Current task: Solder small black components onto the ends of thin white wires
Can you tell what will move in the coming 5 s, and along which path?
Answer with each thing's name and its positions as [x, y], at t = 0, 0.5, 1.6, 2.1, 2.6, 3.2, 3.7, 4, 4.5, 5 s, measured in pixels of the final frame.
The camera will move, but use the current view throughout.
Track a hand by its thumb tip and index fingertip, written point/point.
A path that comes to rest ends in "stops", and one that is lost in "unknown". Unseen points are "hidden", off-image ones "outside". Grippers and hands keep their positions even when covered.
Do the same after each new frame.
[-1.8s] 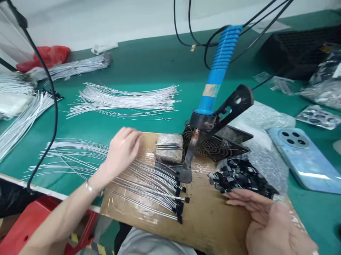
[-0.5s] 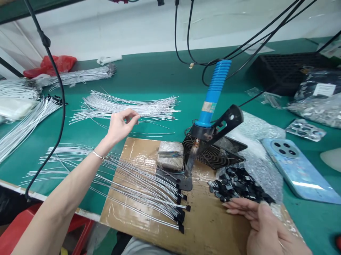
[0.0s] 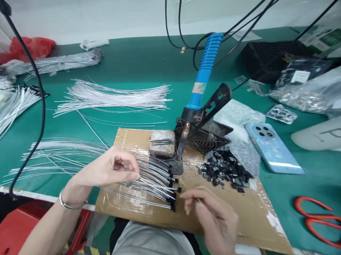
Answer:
thin white wire pair: [106, 145] [111, 159] [114, 170] [106, 168] [109, 168] [109, 170] [111, 169] stops
silver solder wire: [205, 206] [205, 215] [201, 220] hidden hidden hidden hidden [211, 210] [209, 207] [210, 204]
left hand: [140, 178]/[134, 182] [150, 183]/[145, 189] [171, 198]/[172, 202] [168, 184]/[168, 190] [167, 182]/[168, 188] [170, 182]/[171, 188] [171, 184]/[171, 190] [173, 184]/[172, 190] [173, 183]/[172, 192] [172, 187]/[170, 196]
right hand: [193, 197]/[185, 200] [176, 195]/[178, 207] [184, 201]/[179, 204] unknown

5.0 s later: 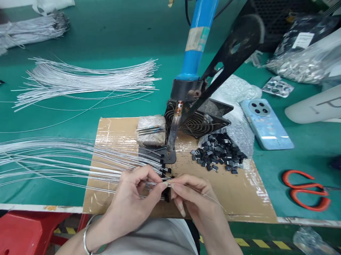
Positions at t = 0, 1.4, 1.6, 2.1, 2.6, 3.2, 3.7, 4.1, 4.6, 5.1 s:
silver solder wire: [205, 196] [206, 200] [205, 201] [205, 201] [206, 198] [201, 199] [242, 197] [239, 197] [234, 198] [205, 199]
small black component: hidden hidden hidden hidden hidden hidden [212, 167] [208, 170] [201, 175] [170, 180]
left hand: [163, 181]/[162, 191] [163, 175]/[161, 184] [163, 175]/[161, 183] [163, 176]/[162, 185] [161, 180]/[160, 188] [162, 176]/[161, 184] [160, 173]/[161, 178] [160, 174]/[162, 178] [159, 173]/[160, 178] [165, 179]/[166, 187]
right hand: [174, 184]/[169, 186] [181, 176]/[169, 175] [175, 180]/[169, 177] [173, 179]/[169, 183] [175, 182]/[171, 186] [175, 180]/[168, 179] [217, 169]/[218, 167] unknown

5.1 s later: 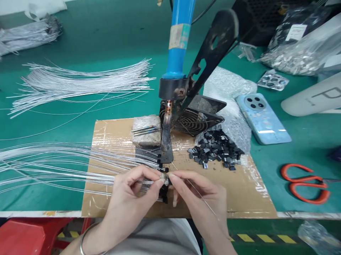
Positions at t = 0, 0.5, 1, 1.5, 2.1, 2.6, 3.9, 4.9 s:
thin white wire pair: [88, 176] [88, 176] [89, 173] [88, 162] [89, 157] stops
silver solder wire: [201, 198] [200, 197] [195, 191] [202, 205] [200, 186] [200, 184] [200, 187] [199, 189]
small black component: [167, 181] [167, 181] [163, 174] [163, 167] [163, 156] stops
left hand: [161, 180]/[162, 187] [161, 179]/[162, 189] [160, 174]/[160, 184] [159, 167]/[158, 173] [158, 155]/[157, 160] stops
right hand: [171, 176]/[170, 178] [170, 177]/[169, 180] [194, 179]/[187, 161] [180, 177]/[184, 192] [178, 163]/[184, 177] [180, 163]/[184, 176] [178, 163]/[183, 177] [178, 166]/[182, 179]

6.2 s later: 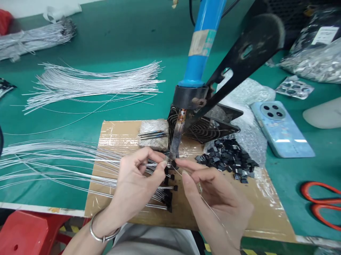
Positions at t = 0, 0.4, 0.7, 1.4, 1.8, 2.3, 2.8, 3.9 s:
silver solder wire: [205, 202] [202, 201] [203, 201] [201, 200] [202, 201] [202, 201] [203, 201] [241, 199]
left hand: [163, 162]/[164, 168] [163, 162]/[164, 169] [163, 163]/[164, 169] [164, 164]/[165, 170] [164, 164]/[164, 169] [165, 164]/[166, 170] [164, 165]/[166, 171] [125, 143]/[129, 140]
right hand: [184, 176]/[188, 187] [182, 176]/[187, 187] [182, 177]/[187, 189] [180, 178]/[185, 187] [180, 177]/[184, 186] [179, 177]/[183, 184] [179, 178]/[182, 184] [224, 173]/[228, 178]

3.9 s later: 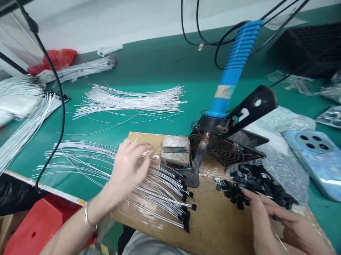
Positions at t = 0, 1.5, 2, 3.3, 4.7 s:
thin white wire pair: [117, 125] [98, 165] [95, 178] [121, 174] [124, 173]
silver solder wire: [276, 235] hidden hidden hidden [231, 230]
left hand: [151, 151]/[153, 149] [142, 178]/[148, 180] [153, 200]/[162, 204] [186, 199]/[181, 205] [185, 198]/[182, 208]

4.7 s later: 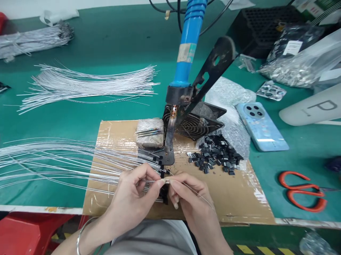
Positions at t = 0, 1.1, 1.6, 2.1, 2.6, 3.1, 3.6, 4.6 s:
right hand: [173, 182]/[167, 185] [173, 180]/[169, 185] [178, 176]/[169, 172] [174, 178]/[167, 174] [172, 178]/[167, 178] [170, 180]/[167, 178] [171, 181]/[168, 184] [174, 181]/[170, 183]

